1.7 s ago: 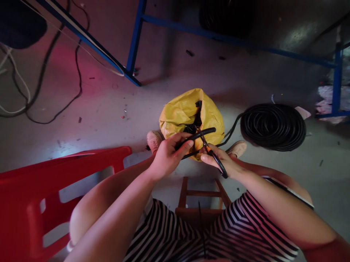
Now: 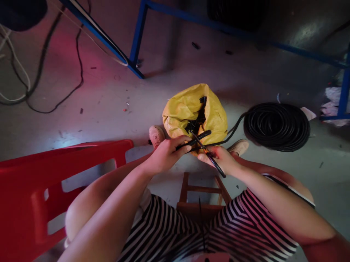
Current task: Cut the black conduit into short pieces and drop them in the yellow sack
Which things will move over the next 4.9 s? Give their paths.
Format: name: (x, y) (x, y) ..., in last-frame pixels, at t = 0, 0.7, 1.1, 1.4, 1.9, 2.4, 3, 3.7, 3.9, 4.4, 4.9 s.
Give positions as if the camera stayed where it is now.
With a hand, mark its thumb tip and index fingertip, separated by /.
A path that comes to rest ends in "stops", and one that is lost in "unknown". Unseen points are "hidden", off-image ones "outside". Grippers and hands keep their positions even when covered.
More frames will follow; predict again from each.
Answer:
black-handled scissors: (208, 154) (205, 153) (204, 152) (204, 152) (225, 130) (214, 148) (212, 152) stops
black corrugated conduit: (190, 143) (187, 142) (186, 143) (185, 143) (195, 146) (188, 128) (194, 136) (194, 137) stops
left hand: (191, 147)/(194, 146) (190, 145)/(189, 147) (190, 147)/(187, 149) (189, 146)/(186, 148) (198, 151)/(192, 157) (182, 133)/(182, 136) (194, 140)/(192, 141) (194, 140)/(192, 141) (194, 140)/(192, 141) (194, 141)/(195, 140) (196, 142)/(198, 139)
right hand: (196, 156)/(206, 161) (193, 157)/(203, 162) (192, 157)/(201, 161) (193, 156)/(203, 160) (210, 136)/(213, 136) (208, 152)/(204, 151) (201, 157)/(202, 154) (199, 158)/(203, 154) (199, 158)/(203, 154) (199, 159)/(200, 150) (203, 154)/(205, 155)

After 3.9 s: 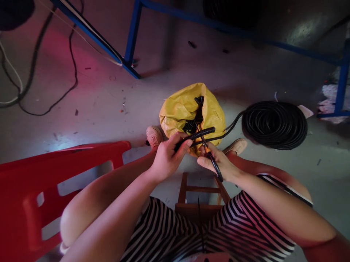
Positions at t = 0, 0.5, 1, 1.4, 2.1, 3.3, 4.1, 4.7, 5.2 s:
black-handled scissors: (209, 153) (210, 153) (210, 152) (208, 151) (202, 153) (220, 131) (206, 151) stops
black corrugated conduit: (190, 138) (191, 137) (192, 139) (191, 137) (186, 140) (194, 146) (186, 138) stops
left hand: (190, 141)/(189, 141) (191, 141)/(192, 140) (193, 142)/(195, 139) (190, 141)/(192, 141) (186, 144)/(183, 147) (191, 149)/(192, 152) (187, 142)/(188, 140) stops
right hand: (196, 159)/(200, 154) (195, 160)/(197, 151) (199, 154)/(203, 155) (197, 154)/(208, 160) (191, 155)/(201, 160) (206, 136)/(209, 137) (195, 156)/(203, 155) stops

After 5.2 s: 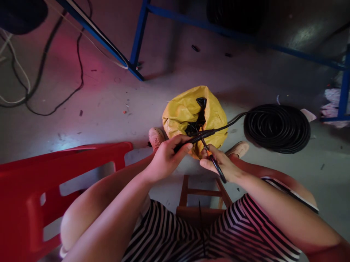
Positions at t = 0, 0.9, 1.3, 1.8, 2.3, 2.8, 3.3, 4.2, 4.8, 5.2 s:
black-handled scissors: (210, 155) (211, 155) (212, 157) (210, 157) (208, 156) (207, 155) (206, 155) (210, 150) (223, 140) (211, 154)
black corrugated conduit: (191, 140) (192, 142) (194, 149) (191, 147) (189, 146) (188, 146) (187, 146) (193, 153) (195, 152) (184, 139)
left hand: (192, 144)/(193, 143) (193, 146)/(195, 143) (196, 152)/(198, 154) (191, 151)/(195, 150) (190, 150)/(192, 151) (189, 149)/(189, 154) (188, 149)/(184, 156) (195, 156)/(195, 158) (195, 157)/(195, 158) (182, 142)/(185, 136)
right hand: (199, 161)/(205, 158) (199, 159)/(206, 158) (197, 164)/(201, 158) (196, 163)/(205, 162) (196, 160)/(208, 164) (195, 160)/(206, 164) (195, 161)/(204, 164) (195, 159)/(206, 158) (208, 146)/(211, 146) (200, 161)/(203, 156)

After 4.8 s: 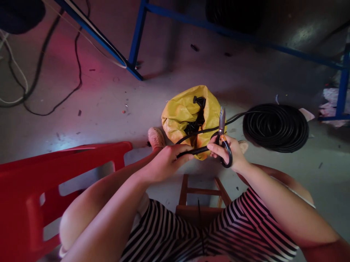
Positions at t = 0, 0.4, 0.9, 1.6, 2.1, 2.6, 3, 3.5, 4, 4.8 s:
black-handled scissors: (222, 139) (210, 153) (209, 154) (209, 153) (210, 157) (208, 155) (207, 154) (204, 156) (202, 155) (219, 144)
black corrugated conduit: (194, 151) (183, 138) (187, 141) (189, 141) (192, 148) (189, 146) (187, 145) (186, 146) (185, 147) (188, 141)
left hand: (194, 156)/(195, 158) (181, 142)/(184, 136) (188, 146)/(191, 139) (190, 146)/(192, 140) (191, 152)/(198, 146) (187, 151)/(193, 144) (185, 149)/(190, 146) (186, 150)/(188, 153) (185, 150)/(186, 153) (185, 146)/(188, 144)
right hand: (207, 145)/(210, 145) (199, 160)/(202, 156) (198, 160)/(204, 158) (198, 159)/(203, 158) (196, 165)/(200, 158) (197, 159)/(207, 163) (196, 159)/(208, 164) (195, 158)/(204, 166) (192, 160)/(204, 165) (211, 146)/(211, 148)

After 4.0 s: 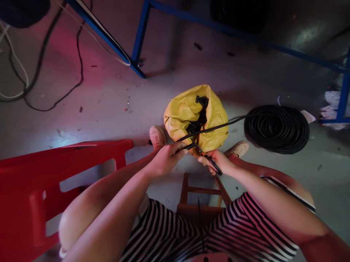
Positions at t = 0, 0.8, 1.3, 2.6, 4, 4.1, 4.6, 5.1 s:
black-handled scissors: (205, 155) (223, 144) (212, 156) (213, 157) (209, 156) stops
black corrugated conduit: (188, 147) (191, 141) (192, 143) (193, 145) (190, 145) (190, 145) (188, 146) (191, 152)
left hand: (187, 150)/(189, 152) (189, 146)/(191, 144) (193, 148)/(194, 145) (193, 149)/(195, 146) (190, 149)/(191, 151) (189, 149)/(190, 150) (188, 150)/(188, 153) (190, 155)/(195, 151)
right hand: (195, 160)/(205, 165) (215, 146)/(213, 148) (202, 163)/(207, 161) (202, 162)/(206, 161) (200, 160)/(209, 166) (199, 160)/(207, 165) (197, 162)/(205, 165) (198, 163)/(207, 166)

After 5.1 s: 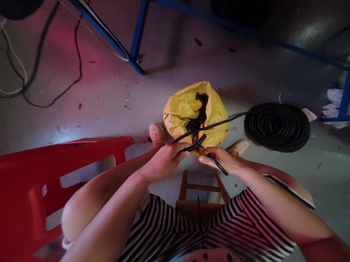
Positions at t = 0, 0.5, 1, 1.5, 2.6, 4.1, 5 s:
black-handled scissors: (208, 154) (208, 153) (213, 144) (225, 139) (212, 150) (209, 153) (218, 144)
black corrugated conduit: (190, 148) (190, 147) (195, 153) (190, 136) (193, 139) (191, 145) (196, 151)
left hand: (189, 151)/(194, 148) (189, 150)/(194, 147) (196, 156)/(196, 156) (186, 139)/(187, 138) (190, 142)/(190, 140) (186, 149)/(187, 151) (196, 154)/(197, 153)
right hand: (197, 160)/(206, 163) (196, 159)/(206, 162) (198, 157)/(204, 151) (214, 140)/(217, 142) (201, 154)/(204, 154) (199, 156)/(212, 161) (200, 156)/(206, 150)

